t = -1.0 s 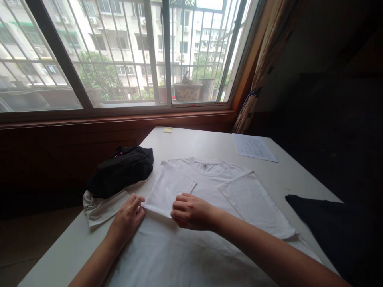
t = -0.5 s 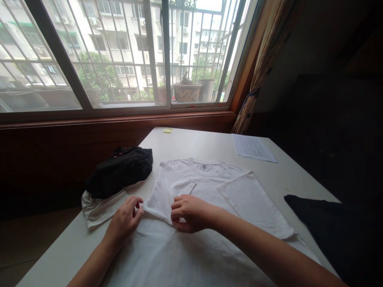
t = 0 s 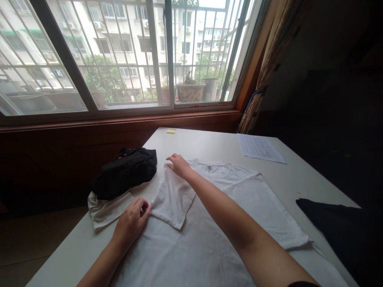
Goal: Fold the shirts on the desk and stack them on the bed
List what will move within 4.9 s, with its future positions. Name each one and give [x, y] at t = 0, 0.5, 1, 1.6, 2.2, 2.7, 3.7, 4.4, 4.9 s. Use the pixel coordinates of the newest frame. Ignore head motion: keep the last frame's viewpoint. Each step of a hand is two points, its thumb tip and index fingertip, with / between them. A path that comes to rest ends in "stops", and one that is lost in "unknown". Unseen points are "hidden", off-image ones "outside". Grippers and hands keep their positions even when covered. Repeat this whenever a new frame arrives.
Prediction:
white T-shirt: [209, 235] [206, 234] [208, 233] [208, 234] [205, 233] [208, 231] [214, 230] [216, 228] [213, 218]
left hand: [151, 206]/[147, 212] [148, 205]/[145, 210] [146, 207]/[153, 197] [155, 214]/[161, 196] [155, 219]/[166, 204] [177, 187]/[174, 175] [180, 172]/[177, 164] [179, 169]/[177, 161] [179, 165]/[176, 158]
right hand: [168, 165]/[166, 161] [169, 162]/[168, 163] [163, 171]/[159, 170] [162, 172]/[163, 163] [176, 170]/[173, 163] [204, 182]/[199, 173] [250, 182]/[253, 177] [254, 179]/[253, 176] [251, 174]/[250, 170]

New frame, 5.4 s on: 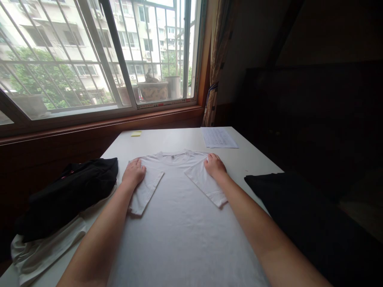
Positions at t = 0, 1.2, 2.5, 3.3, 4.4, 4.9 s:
white T-shirt: [180, 209] [179, 204] [180, 203] [182, 210] [186, 225] [186, 230]
left hand: [143, 166]/[141, 160] [143, 163]/[141, 157] [144, 161]/[142, 156] [155, 177]/[157, 169] [148, 208]/[152, 194] [148, 211]/[154, 201]
right hand: [207, 160]/[207, 157] [205, 156]/[205, 154] [205, 163]/[206, 157] [206, 182]/[201, 175] outside outside

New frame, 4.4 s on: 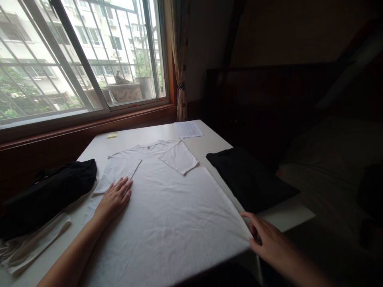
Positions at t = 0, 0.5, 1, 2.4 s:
white T-shirt: [160, 195] [160, 198] [155, 201] [153, 201]
left hand: [129, 192]/[132, 182] [129, 192]/[133, 185] [175, 228]/[188, 220] [192, 229]/[195, 221]
right hand: [251, 238]/[238, 217] [252, 229]/[241, 212] [210, 211]/[205, 200] [194, 202]/[189, 205]

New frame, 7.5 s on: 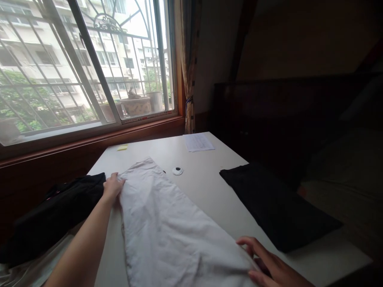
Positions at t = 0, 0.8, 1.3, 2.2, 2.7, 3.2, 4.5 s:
white T-shirt: [168, 227] [186, 207] [186, 209] [185, 209] [180, 228] stops
left hand: [124, 179]/[118, 175] [106, 219]/[101, 217] [108, 234]/[103, 237] [103, 234]/[100, 236] unknown
right hand: [251, 267]/[237, 241] [239, 169]/[233, 159] [237, 167]/[233, 161] [241, 171]/[241, 168] [237, 170]/[234, 166] [229, 171]/[230, 172] [235, 173]/[231, 169]

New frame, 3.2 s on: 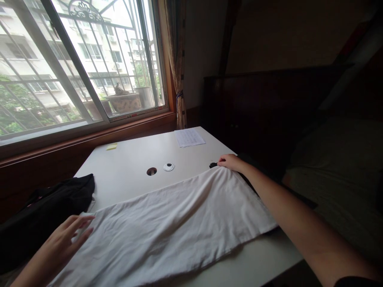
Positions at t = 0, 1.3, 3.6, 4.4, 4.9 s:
white T-shirt: [174, 223] [173, 222] [178, 210] [178, 212] [179, 213]
left hand: [100, 225]/[100, 217] [111, 208]/[109, 210] outside/[99, 280] outside/[88, 285] outside
right hand: [219, 164]/[219, 165] [224, 166]/[220, 162] [248, 173]/[246, 169] [216, 223]/[210, 226] [226, 221]/[214, 224]

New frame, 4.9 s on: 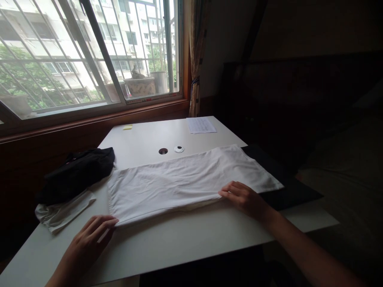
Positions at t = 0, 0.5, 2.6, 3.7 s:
left hand: [112, 230]/[118, 224] [115, 225]/[118, 224] [107, 226]/[111, 220] [186, 209]/[185, 215]
right hand: [228, 194]/[217, 195] [228, 191]/[221, 192] [225, 202]/[218, 204] [277, 175]/[267, 172]

